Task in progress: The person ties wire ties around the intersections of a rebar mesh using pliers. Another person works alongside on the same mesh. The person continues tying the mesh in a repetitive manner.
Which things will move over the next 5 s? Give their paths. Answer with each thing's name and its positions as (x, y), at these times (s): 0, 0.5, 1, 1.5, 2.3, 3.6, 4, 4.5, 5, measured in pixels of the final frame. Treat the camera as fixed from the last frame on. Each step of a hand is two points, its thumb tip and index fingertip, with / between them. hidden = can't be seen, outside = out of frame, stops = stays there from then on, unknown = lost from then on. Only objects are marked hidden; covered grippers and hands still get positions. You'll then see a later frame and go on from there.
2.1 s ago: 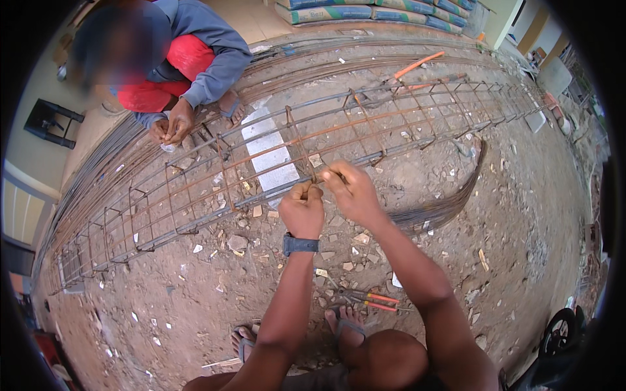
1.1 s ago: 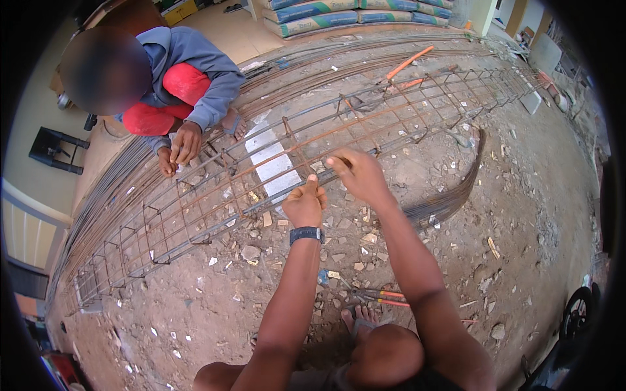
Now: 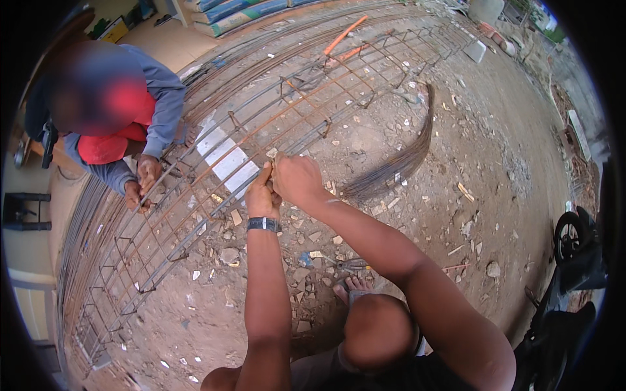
pliers with red-orange and yellow handles: (358, 266) (358, 266) (362, 265) (339, 253) (310, 203) (311, 209) (303, 210) stops
thin tie wire: (273, 171) (276, 188) (277, 178) (278, 168) (279, 170) (281, 174) (279, 170) stops
left hand: (265, 163)/(273, 173) (264, 188)/(274, 191) (263, 154)/(253, 157) (277, 162)/(273, 171) (280, 160)/(275, 169) (283, 164)/(276, 174) (279, 161)/(274, 168) (278, 160)/(273, 169) (271, 162)/(272, 169)
right hand: (279, 169)/(285, 172) (305, 183)/(289, 200) (376, 269)/(375, 259) (342, 256)/(332, 249) (321, 212)/(307, 199) (316, 223)/(320, 213) (313, 199)/(303, 230) (311, 234)/(316, 210) (324, 240)/(302, 223)

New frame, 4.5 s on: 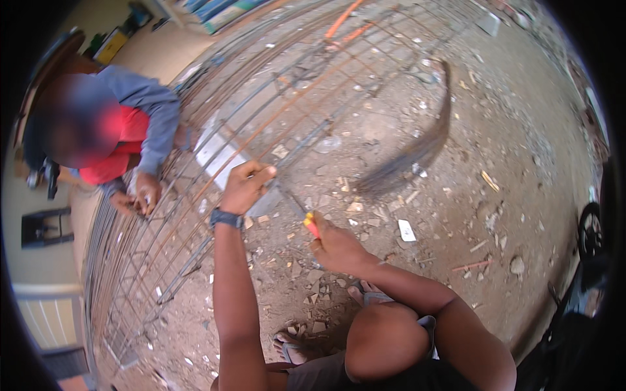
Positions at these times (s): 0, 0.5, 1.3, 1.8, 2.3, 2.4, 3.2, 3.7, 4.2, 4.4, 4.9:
pliers with red-orange and yellow handles: (306, 217) (302, 222) (325, 266) stops
long thin tie wire: hidden hidden hidden (383, 111) (375, 161) (364, 178) outside outside outside outside outside
left hand: (272, 168)/(269, 177) (265, 171)/(268, 177) (268, 183)/(257, 180) (265, 191)/(255, 188) (265, 190)/(252, 180) (274, 210)/(255, 192) outside outside outside outside outside
right hand: (315, 243)/(320, 215) (325, 252)/(303, 234) (395, 143)/(391, 130) (384, 118)/(383, 114) (378, 167)/(378, 159) (370, 180)/(370, 173) outside outside (175, 390)/(179, 390) outside/(151, 388) outside

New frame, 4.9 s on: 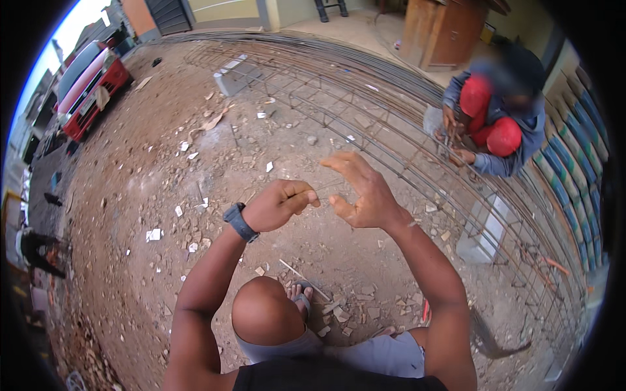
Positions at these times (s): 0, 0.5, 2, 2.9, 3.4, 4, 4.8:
long thin tie wire: (319, 200) (353, 204) (350, 214) (348, 210) (349, 213) (337, 212) (283, 187)
left hand: (314, 196)/(315, 206) (346, 207)/(347, 204) (334, 213)/(342, 211) (327, 211)/(337, 207) (327, 211)/(335, 206) (323, 221)/(319, 215) (214, 162)/(213, 139)
right hand: (337, 192)/(330, 161) (357, 209)/(357, 213) (357, 216)/(358, 223) (355, 212)/(360, 219) (358, 216)/(364, 218) (351, 218)/(355, 216) (295, 192)/(297, 190)

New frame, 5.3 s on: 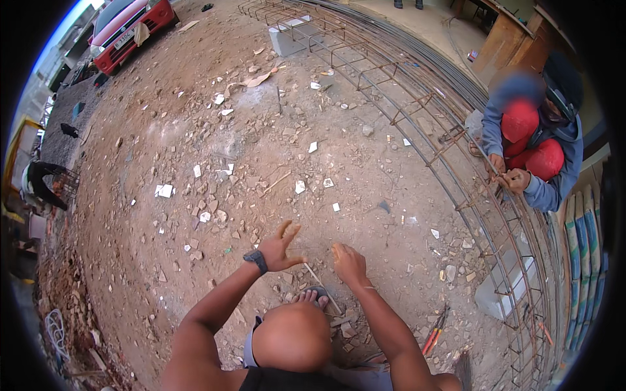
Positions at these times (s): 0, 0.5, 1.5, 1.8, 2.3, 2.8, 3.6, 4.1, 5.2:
long thin tie wire: (323, 249) (333, 250) (316, 256) (324, 252) (345, 240) (358, 248) (339, 216) (294, 241) (353, 251)
left hand: (299, 251)/(293, 222) (325, 232)/(312, 211) (324, 222)/(321, 223) (323, 216)/(322, 215) (323, 216)/(322, 214) (329, 205)/(328, 204) (263, 159)/(260, 154) (243, 157)/(240, 156) (235, 153)/(235, 152)
right hand: (335, 252)/(336, 250) (333, 258)/(337, 258) (332, 267)/(329, 271) (336, 274)/(332, 278) (366, 261)/(364, 267) (390, 273)/(388, 280) (387, 273)/(390, 275) (380, 287)/(380, 289) (470, 308)/(466, 312)

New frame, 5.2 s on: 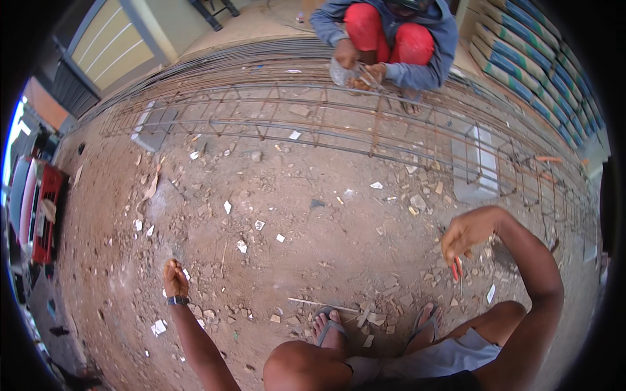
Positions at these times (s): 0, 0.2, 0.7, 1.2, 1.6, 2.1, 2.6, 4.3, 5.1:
long thin tie wire: (313, 269) (380, 222) (401, 256) (431, 251) (415, 252) (429, 260) (391, 284) hidden (455, 203)
left hand: (179, 262)/(178, 261) (219, 262)/(219, 262) (225, 217)/(226, 221) (266, 191)/(265, 195) (252, 175)/(255, 184) (273, 182)/(278, 189) (235, 195)/(239, 204) (477, 180)/(467, 176) (453, 200)/(453, 193)
right hand: (453, 225)/(454, 231) (499, 173)/(504, 180) (510, 254)/(512, 262) (521, 278)/(520, 288) (500, 288)/(500, 293) (500, 284)/(497, 290) (470, 315)/(470, 317) unknown

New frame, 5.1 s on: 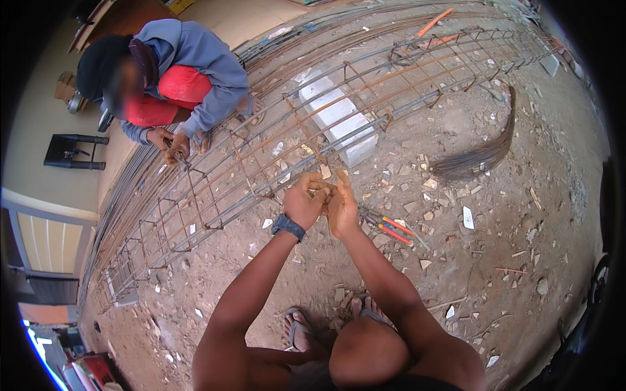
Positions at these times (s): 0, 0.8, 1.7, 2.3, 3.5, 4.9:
long thin tie wire: (328, 192) (321, 183) (326, 175) (329, 162) (331, 157) (329, 155)
left hand: (324, 191)/(320, 182) (306, 151)/(305, 152) (322, 161)/(318, 159) (322, 160)/(316, 158) (325, 154)/(321, 157) (332, 145)/(325, 155)
right hand: (341, 178)/(330, 170) (317, 166)/(311, 170) (324, 146)/(327, 141) (333, 154)/(329, 155) (328, 151)/(326, 156) (332, 158)/(337, 158)

